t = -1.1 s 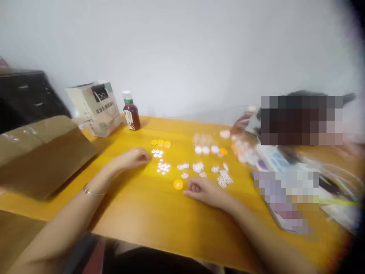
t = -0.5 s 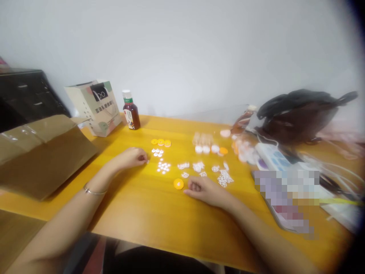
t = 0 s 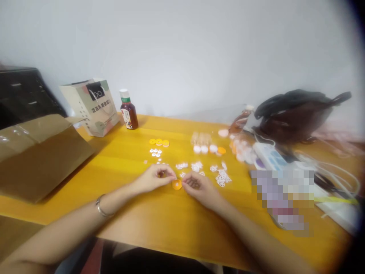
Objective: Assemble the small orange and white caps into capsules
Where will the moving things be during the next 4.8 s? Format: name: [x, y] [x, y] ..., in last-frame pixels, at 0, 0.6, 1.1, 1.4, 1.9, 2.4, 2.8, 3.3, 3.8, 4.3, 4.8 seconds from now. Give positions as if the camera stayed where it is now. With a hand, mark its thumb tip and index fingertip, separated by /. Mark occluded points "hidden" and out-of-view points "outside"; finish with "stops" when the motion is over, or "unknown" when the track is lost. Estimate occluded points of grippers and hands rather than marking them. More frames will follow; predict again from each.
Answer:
left hand: [174, 178]/[174, 179] [178, 182]/[178, 183] [177, 184]/[180, 183] [175, 182]/[175, 182] [177, 184]/[178, 185] [175, 183]/[178, 183] [173, 184]/[177, 183] [170, 185]/[178, 183] [169, 186]/[176, 185] [169, 188]/[176, 186] [158, 168]/[163, 167]

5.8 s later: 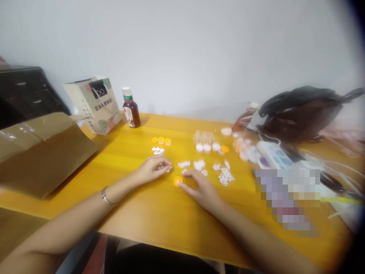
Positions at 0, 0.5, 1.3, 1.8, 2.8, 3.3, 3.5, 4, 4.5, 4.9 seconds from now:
small white disc: [168, 167] [181, 176] [178, 178] [179, 181] [178, 180] [178, 180] [178, 180] [181, 179] [184, 175] [184, 175]
left hand: [170, 168]/[170, 168] [179, 180]/[183, 176] [177, 179]/[181, 178] [177, 180]/[182, 180] [176, 181]/[183, 178] [167, 170]/[170, 169] [162, 165]/[165, 164] [168, 174]/[168, 176] [167, 173]/[167, 172] [173, 178]/[174, 178]

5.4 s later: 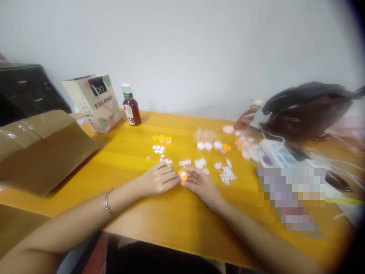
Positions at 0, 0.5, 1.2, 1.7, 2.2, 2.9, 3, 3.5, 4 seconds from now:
orange cap: [183, 176] [183, 176] [181, 178] [183, 178] [183, 177] [179, 182] [178, 183] [187, 171] [187, 172]
white cap: [201, 145] [201, 145] [201, 145] [201, 145] [201, 145] [203, 146] [203, 146] [173, 161] [178, 165]
left hand: [175, 181]/[178, 181] [174, 180]/[181, 179] [181, 180]/[175, 183] [182, 181]/[179, 183] [176, 162]/[174, 168] [204, 151]/[202, 149] [204, 149]/[201, 148] [170, 161]/[176, 155] [175, 170]/[180, 160]
right hand: [182, 183]/[184, 172] [182, 183]/[184, 172] [183, 183]/[180, 173] [181, 185]/[181, 172] [183, 182]/[182, 170] [178, 190]/[178, 177] [178, 191]/[178, 177] [185, 175]/[187, 165] [185, 177]/[185, 166]

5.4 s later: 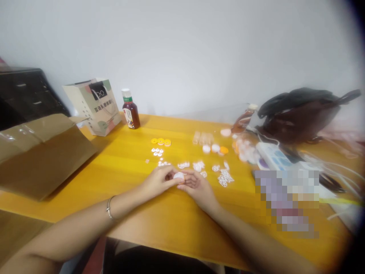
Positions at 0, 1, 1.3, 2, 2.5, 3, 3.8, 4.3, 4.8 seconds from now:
white cap: [179, 178] [176, 180] [174, 183] [178, 187] [180, 191] stops
white perforated plastic wheel: [226, 165] [226, 165] [226, 165] [225, 166] [216, 150] [195, 162] [189, 168] [186, 172] [183, 173]
white perforated plastic wheel: hidden hidden hidden hidden hidden hidden [181, 174] [174, 171] [176, 170]
left hand: [182, 180]/[179, 178] [178, 188]/[182, 181] [175, 188]/[178, 186] [178, 193]/[182, 188] [180, 198]/[185, 189] [182, 176]/[188, 172] [180, 178]/[180, 179] [174, 175]/[177, 171] [176, 173]/[180, 165]
right hand: [178, 186]/[182, 174] [185, 180]/[187, 172] [224, 154]/[225, 157] [226, 164]/[226, 163] [214, 155]/[214, 152] [198, 164]/[198, 165] [189, 172]/[189, 171] [188, 174]/[186, 175] [184, 176]/[185, 175]

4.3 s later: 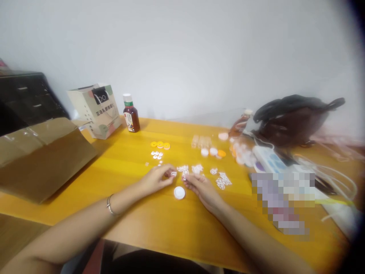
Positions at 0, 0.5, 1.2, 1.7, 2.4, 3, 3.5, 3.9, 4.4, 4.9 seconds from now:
white perforated plastic wheel: [185, 174] [183, 176] [180, 179] [179, 179] [181, 177] [181, 176] [188, 168] [189, 168] [193, 166] [184, 173]
white perforated plastic wheel: [173, 174] [176, 173] [179, 176] [179, 178] [180, 175] [180, 175] [188, 168] [189, 168] [193, 166] [184, 173]
left hand: [173, 177]/[176, 173] [176, 175]/[179, 168] [177, 177]/[182, 173] [177, 178]/[183, 175] [180, 176]/[180, 175] [179, 174]/[181, 173] [175, 172]/[181, 169] [179, 171]/[180, 172] [183, 171]/[182, 173] [181, 170]/[180, 171]
right hand: [187, 176]/[185, 177] [183, 179]/[185, 178] [182, 180]/[179, 180] [182, 180]/[181, 181] [183, 177]/[181, 179] [186, 176]/[183, 177] [191, 172]/[192, 170] [189, 173]/[190, 172] [195, 169]/[193, 169] [188, 175]/[187, 175]

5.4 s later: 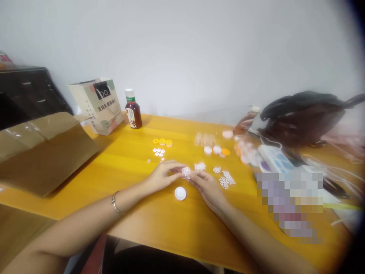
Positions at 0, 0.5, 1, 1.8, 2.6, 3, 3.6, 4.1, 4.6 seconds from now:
white cap: [180, 193] [180, 193] [180, 193] [180, 193] [180, 193] [180, 193] [181, 192] [182, 193] [182, 185]
white perforated plastic wheel: [186, 172] [187, 172] [185, 174] [186, 172] [186, 172] [185, 172] [180, 187] [181, 190] [182, 183]
white perforated plastic wheel: [186, 172] [187, 172] [185, 174] [186, 172] [186, 172] [185, 172] [180, 187] [181, 190] [182, 183]
white perforated plastic wheel: [185, 173] [180, 168] [185, 172] [185, 171] [185, 171] [184, 172] [180, 187] [181, 190] [182, 183]
left hand: [183, 175]/[187, 168] [178, 172]/[180, 165] [181, 176]/[186, 168] [182, 175]/[186, 167] [184, 171]/[185, 168] [185, 172]/[184, 170] [180, 189]/[182, 186] [181, 193]/[180, 193] [180, 184]/[181, 182]
right hand: [190, 174]/[189, 175] [190, 174]/[189, 175] [188, 175]/[185, 173] [190, 174]/[187, 171] [190, 174]/[187, 170] [188, 174]/[186, 173] [180, 200]/[182, 190] [180, 199]/[184, 191] [180, 192]/[181, 185]

